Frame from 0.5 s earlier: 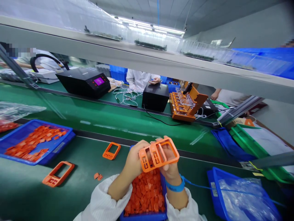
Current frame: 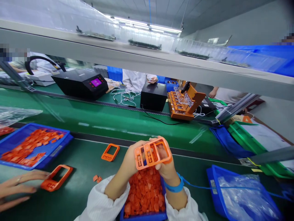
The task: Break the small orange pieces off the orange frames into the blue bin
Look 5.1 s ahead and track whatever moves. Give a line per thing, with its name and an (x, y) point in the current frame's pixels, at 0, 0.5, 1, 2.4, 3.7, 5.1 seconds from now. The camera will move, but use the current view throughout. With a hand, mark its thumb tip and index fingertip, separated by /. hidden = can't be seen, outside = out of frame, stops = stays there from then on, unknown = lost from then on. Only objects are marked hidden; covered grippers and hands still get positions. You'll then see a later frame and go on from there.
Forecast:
stack of orange plastic frames: (153, 153) (153, 151) (163, 148) (176, 147) (169, 153) (162, 155)
left hand: (154, 154)/(151, 148) (156, 151)/(150, 148) (154, 147)/(152, 149) (154, 152)/(151, 145) (148, 155)/(153, 141) (149, 159)/(152, 146)
right hand: (157, 168)/(155, 137) (158, 163)/(158, 137) (168, 158)/(167, 135) (191, 153)/(187, 134) (176, 167)/(178, 139) (175, 172)/(167, 140)

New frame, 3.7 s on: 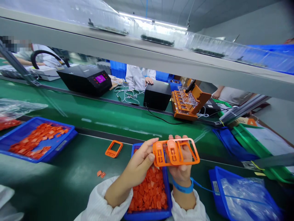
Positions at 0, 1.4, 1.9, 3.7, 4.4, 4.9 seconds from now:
stack of orange plastic frames: (175, 153) (168, 154) (168, 150) (171, 143) stops
right hand: (183, 167)/(184, 139) (182, 172)/(173, 140) (174, 164)/(171, 138) (183, 144)/(173, 132) stops

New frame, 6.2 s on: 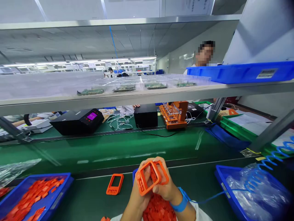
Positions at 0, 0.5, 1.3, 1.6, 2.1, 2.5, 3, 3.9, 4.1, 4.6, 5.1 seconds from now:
stack of orange plastic frames: (151, 176) (153, 173) (154, 168) (156, 163) (154, 163) (150, 165) (149, 165) (151, 166) (152, 173) (152, 183) (149, 193)
left hand: (150, 167)/(152, 162) (152, 165)/(154, 165) (150, 169)/(152, 161) (161, 184)/(151, 157) (152, 181)/(143, 158) (153, 180)/(146, 156) (154, 180)/(147, 157) (155, 187)/(149, 161) (152, 188)/(156, 172) (153, 200)/(155, 178) (156, 211)/(152, 188)
right hand: (155, 193)/(153, 162) (159, 191)/(159, 161) (160, 186)/(164, 159) (164, 174)/(168, 154) (170, 166)/(173, 146) (161, 182)/(160, 153) (160, 182)/(160, 154) (157, 171)/(152, 153) (156, 173)/(146, 160) (149, 183)/(141, 168) (148, 196)/(139, 174)

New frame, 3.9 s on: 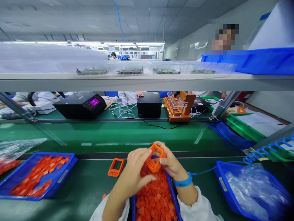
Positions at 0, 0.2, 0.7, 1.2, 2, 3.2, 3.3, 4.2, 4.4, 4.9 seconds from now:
stack of orange plastic frames: (155, 158) (156, 165) (155, 174) (151, 183) (110, 176) (74, 192) stops
stack of orange plastic frames: (116, 167) (116, 167) (116, 167) (116, 167) (116, 167) (116, 167) (118, 167) (149, 155) (155, 159) (154, 170)
left hand: (155, 176)/(151, 152) (152, 176)/(158, 163) (153, 187)/(156, 168) (155, 198)/(153, 177) (112, 183)/(106, 177) (115, 176)/(108, 168) (119, 173)/(112, 167) (149, 164)/(141, 150) (153, 170)/(148, 149) (152, 181)/(156, 156)
right hand: (160, 162)/(154, 144) (158, 164)/(148, 150) (151, 172)/(143, 158) (149, 184)/(140, 163) (148, 162)/(146, 150) (166, 154)/(169, 154) (167, 155)/(170, 155) (162, 151)/(159, 149) (156, 169)/(153, 145) (155, 169)/(143, 153)

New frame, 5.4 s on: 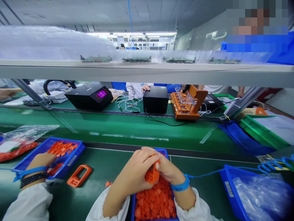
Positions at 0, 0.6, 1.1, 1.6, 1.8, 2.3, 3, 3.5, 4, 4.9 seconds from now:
stack of orange plastic frames: (153, 171) (153, 172) (182, 147) (178, 149) (178, 148) (174, 149) (157, 152) (154, 153) (154, 151) (153, 154)
left hand: (150, 175)/(161, 158) (151, 180)/(162, 158) (156, 186)/(161, 168) (154, 177)/(157, 174) (154, 172)/(159, 171) (146, 154)/(148, 154) (144, 145)/(143, 146) (150, 145)/(153, 142) (147, 143)/(148, 144) (141, 143)/(143, 142)
right hand: (156, 167)/(142, 150) (153, 175)/(141, 155) (188, 154)/(182, 134) (184, 157)/(181, 134) (183, 158)/(179, 134) (179, 156)/(174, 134) (157, 164)/(159, 141) (152, 166)/(154, 143) (151, 162)/(155, 140) (155, 167)/(153, 143)

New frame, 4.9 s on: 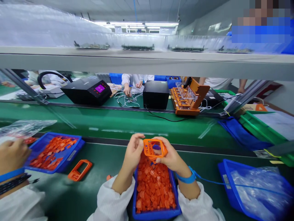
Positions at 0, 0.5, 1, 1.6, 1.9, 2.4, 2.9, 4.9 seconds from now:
stack of orange plastic frames: (154, 149) (168, 148) (170, 147) (168, 145) (168, 144) (160, 150) (157, 150) (167, 149)
left hand: (142, 138)/(144, 136) (159, 168)/(158, 163) (155, 150)/(159, 150) (152, 150)/(149, 145) (149, 145)/(147, 145) (150, 145)/(149, 147) (153, 145)/(150, 146) (154, 145)/(154, 145)
right hand: (156, 161)/(154, 138) (177, 161)/(170, 132) (178, 160)/(172, 130) (177, 155)/(171, 130) (178, 155)/(171, 130) (164, 168)/(161, 138) (158, 169)/(156, 140) (174, 167)/(173, 138)

